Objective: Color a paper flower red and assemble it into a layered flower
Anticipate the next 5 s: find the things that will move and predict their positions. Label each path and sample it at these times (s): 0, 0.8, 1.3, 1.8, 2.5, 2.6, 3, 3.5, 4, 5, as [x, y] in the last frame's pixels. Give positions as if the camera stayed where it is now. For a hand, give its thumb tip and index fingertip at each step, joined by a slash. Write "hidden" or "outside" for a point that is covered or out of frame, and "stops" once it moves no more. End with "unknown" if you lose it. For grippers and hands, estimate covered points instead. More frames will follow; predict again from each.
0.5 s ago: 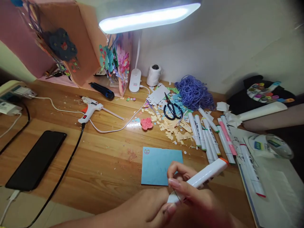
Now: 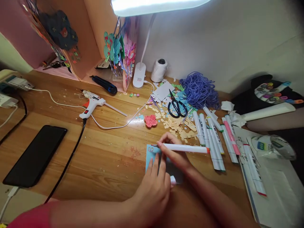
left hand: [169, 184]/[165, 178] [171, 179]/[166, 170] stops

